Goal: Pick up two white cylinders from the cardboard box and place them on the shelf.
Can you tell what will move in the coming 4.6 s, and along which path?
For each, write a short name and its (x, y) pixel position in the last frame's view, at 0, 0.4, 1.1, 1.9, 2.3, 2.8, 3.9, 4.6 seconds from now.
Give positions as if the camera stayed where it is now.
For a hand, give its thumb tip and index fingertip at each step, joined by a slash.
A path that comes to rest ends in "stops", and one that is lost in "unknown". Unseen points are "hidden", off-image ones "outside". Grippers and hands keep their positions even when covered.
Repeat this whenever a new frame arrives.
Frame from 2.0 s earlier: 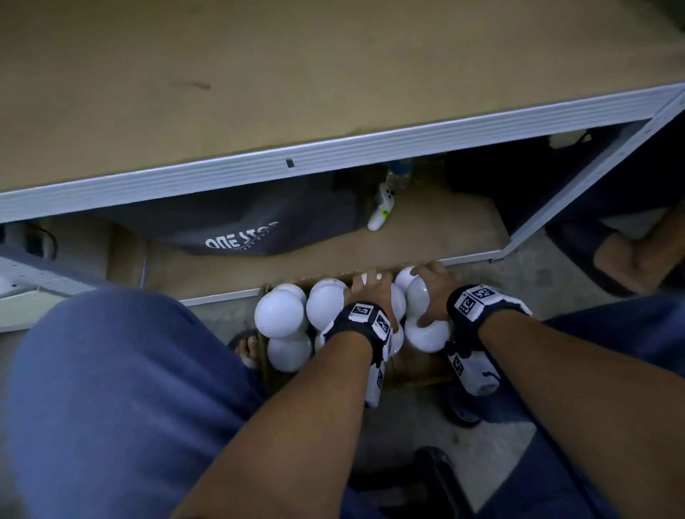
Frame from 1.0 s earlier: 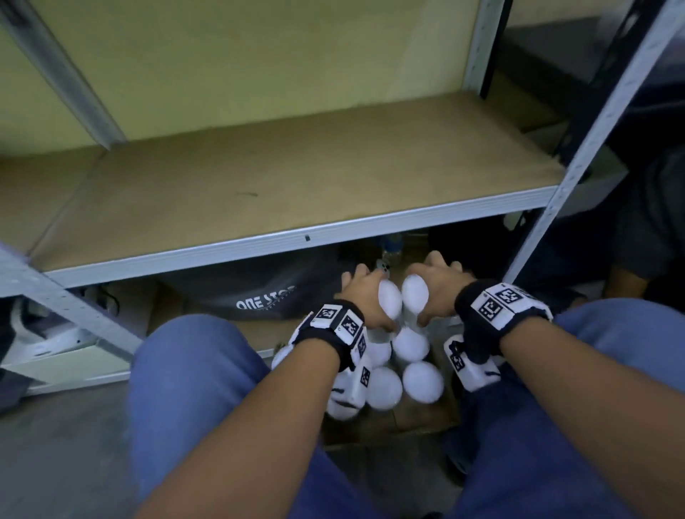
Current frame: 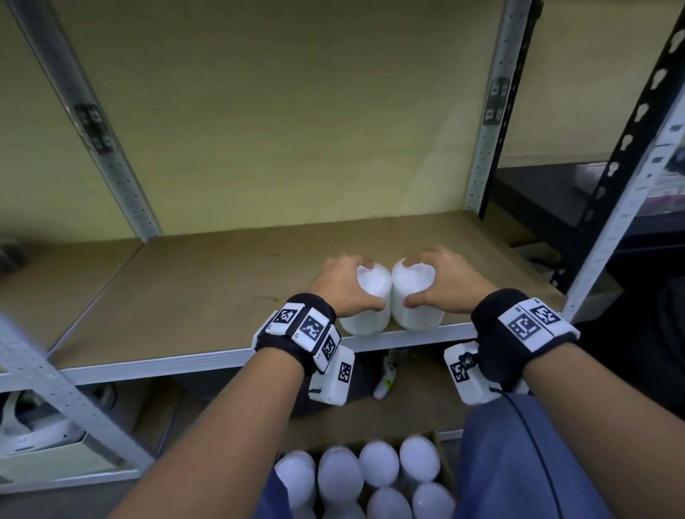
white cylinder: (368, 300) (367, 297) (366, 295) (381, 248) (385, 229) (388, 215) (382, 212) (382, 212)
white cylinder: (415, 295) (412, 295) (412, 293) (418, 247) (417, 229) (416, 214) stops
left hand: (384, 304)/(373, 266) (380, 298)/(371, 266) (361, 294)/(369, 282) (373, 238)/(384, 237) (378, 219)/(387, 217) (380, 207)/(388, 205) (395, 246)/(393, 228) (359, 393)/(354, 372)
right hand: (403, 304)/(402, 265) (397, 298)/(398, 264) (420, 294)/(412, 284) (430, 240)/(421, 238) (425, 222)/(419, 219) (423, 206)/(417, 204) (425, 250)/(421, 245) (393, 384)/(391, 375)

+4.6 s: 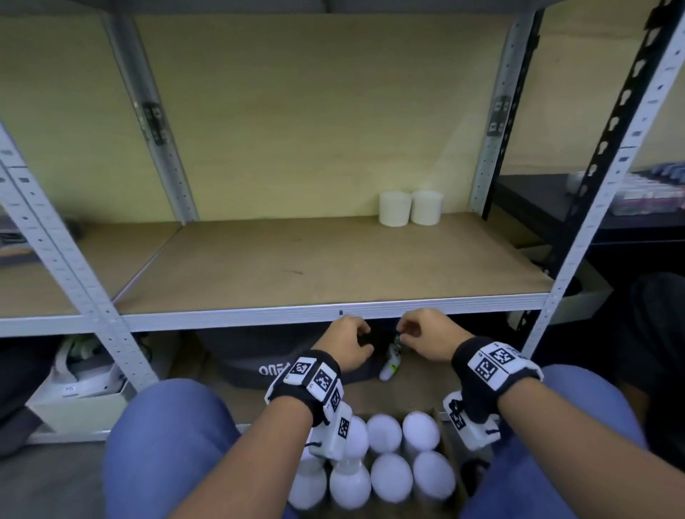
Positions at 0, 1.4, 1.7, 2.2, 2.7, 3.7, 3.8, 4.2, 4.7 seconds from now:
white cylinder: (307, 484) (313, 431) (312, 427) (309, 425) (319, 357) (346, 263) (346, 263) (346, 261) (344, 257)
white cylinder: (350, 484) (343, 431) (348, 442) (349, 437) (361, 354) (384, 263) (384, 263) (385, 262) (381, 257)
left hand: (373, 344)/(369, 329) (320, 458)/(315, 416) (319, 452)/(313, 409) (315, 449)/(308, 408) (327, 373)/(323, 332) (357, 267)/(347, 241) (357, 267)/(346, 241) (351, 258)/(348, 245) (338, 253)/(347, 247)
right hand: (402, 335)/(400, 331) (346, 456)/(338, 414) (344, 460)/(340, 416) (351, 465)/(340, 418) (362, 378)/(350, 336) (375, 267)/(380, 239) (374, 267)/(379, 239) (385, 258)/(383, 250) (387, 251)/(383, 249)

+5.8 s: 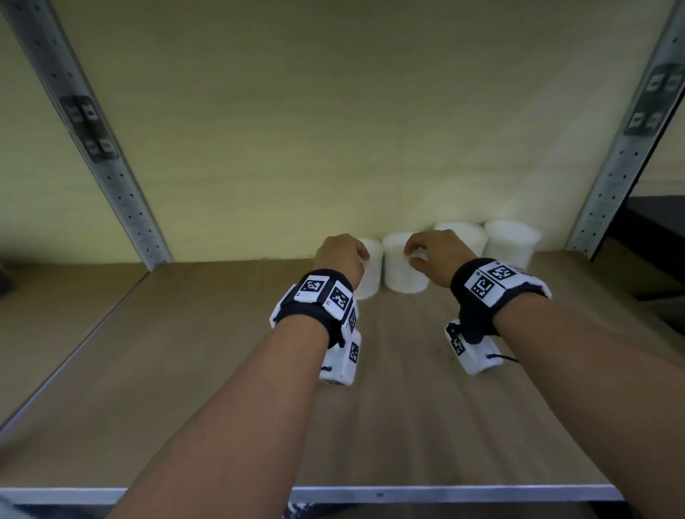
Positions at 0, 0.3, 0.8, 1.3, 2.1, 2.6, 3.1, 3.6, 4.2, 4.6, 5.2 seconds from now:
white cylinder: (365, 269) (368, 256) (361, 252) stops
white cylinder: outside outside outside outside outside outside outside outside outside (356, 451) (341, 433)
white cylinder: outside outside outside outside outside outside outside outside outside (441, 434) (421, 422)
left hand: (355, 261)/(365, 255) (357, 249)/(368, 243) (375, 265)/(367, 236) (432, 375)/(412, 322) outside outside outside outside outside/(456, 478) (389, 493)/(360, 377) (370, 456)/(340, 367)
right hand: (414, 257)/(408, 252) (414, 246)/(407, 243) (418, 263)/(415, 238) (475, 373)/(472, 332) outside outside outside outside outside/(520, 490) (429, 474)/(425, 378) (400, 443)/(403, 366)

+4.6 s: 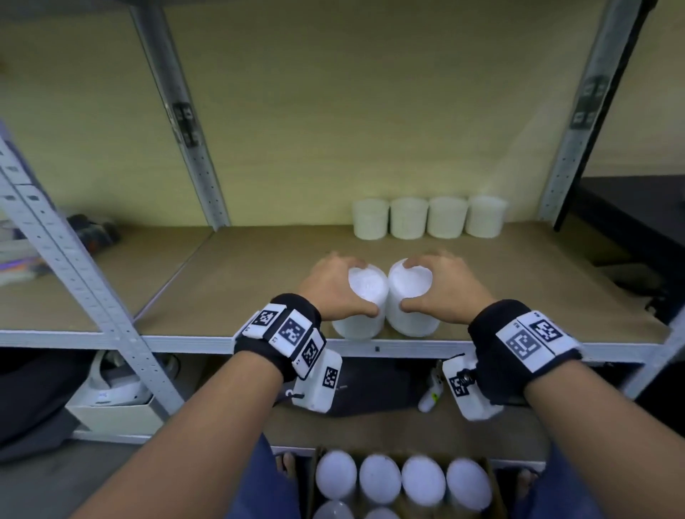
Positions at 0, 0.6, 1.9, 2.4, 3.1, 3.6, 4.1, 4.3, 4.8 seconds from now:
white cylinder: (362, 302) (354, 300) (309, 263) (299, 236) (304, 220) stops
white cylinder: (412, 299) (402, 297) (345, 257) (328, 230) (330, 219) stops
left hand: (378, 313)/(366, 267) (369, 304)/(354, 266) (298, 257)/(310, 252) (291, 228)/(299, 225) (296, 211)/(305, 208) (310, 226)/(309, 211) (324, 272)/(322, 252) (332, 321)/(332, 298) (350, 435)/(346, 408)
right hand: (401, 306)/(403, 266) (387, 299)/(393, 266) (354, 253)/(347, 251) (336, 222)/(329, 222) (339, 213)/(330, 209) (348, 237)/(345, 217) (357, 287)/(352, 266) (367, 328)/(361, 304) (382, 430)/(381, 405)

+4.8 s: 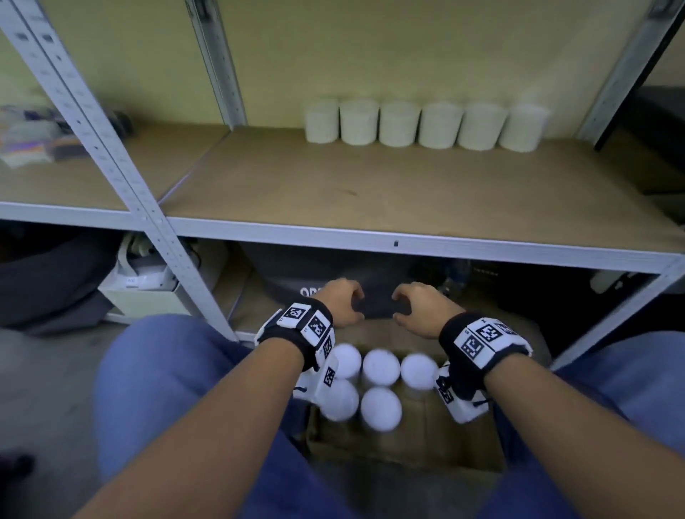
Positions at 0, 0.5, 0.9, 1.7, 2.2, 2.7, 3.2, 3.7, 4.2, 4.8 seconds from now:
white cylinder: (338, 399) (338, 399) (345, 393) (357, 377) (392, 314) (444, 213) (445, 191) (448, 189) (456, 186) (491, 160)
white cylinder: (381, 409) (381, 409) (375, 398) (385, 385) (435, 326) (509, 225) (501, 194) (500, 193) (510, 191) (536, 164)
left hand: (364, 317)/(361, 297) (350, 385)/(349, 359) (358, 435)/(351, 398) (363, 398)/(361, 358) (400, 331)/(401, 280) (458, 222)/(451, 176) (460, 198)/(451, 163) (459, 190)/(456, 168) (447, 178)/(464, 180) (487, 145)/(497, 146)
right hand: (395, 315)/(394, 297) (376, 389)/(378, 365) (370, 427)/(373, 390) (379, 411)/(377, 368) (426, 348)/(417, 296) (490, 239)/(491, 186) (481, 201)/(492, 176) (501, 193)/(496, 178) (519, 189)/(503, 181) (548, 162)/(536, 160)

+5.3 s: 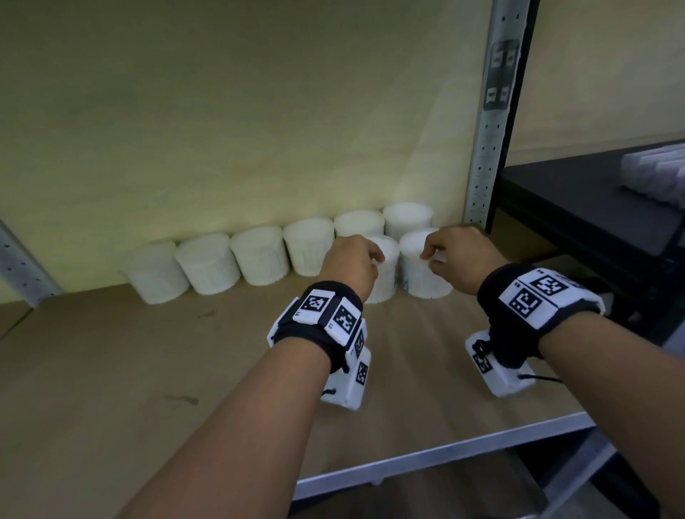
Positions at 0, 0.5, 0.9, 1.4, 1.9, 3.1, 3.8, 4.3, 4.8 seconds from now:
left hand: (370, 259)/(381, 252) (369, 259)/(381, 253) (379, 276)/(374, 248) (404, 407)/(398, 354) outside outside outside outside outside
right hand: (434, 259)/(425, 258) (432, 251)/(422, 248) (440, 280)/(435, 263) (486, 426)/(471, 382) outside outside outside outside outside

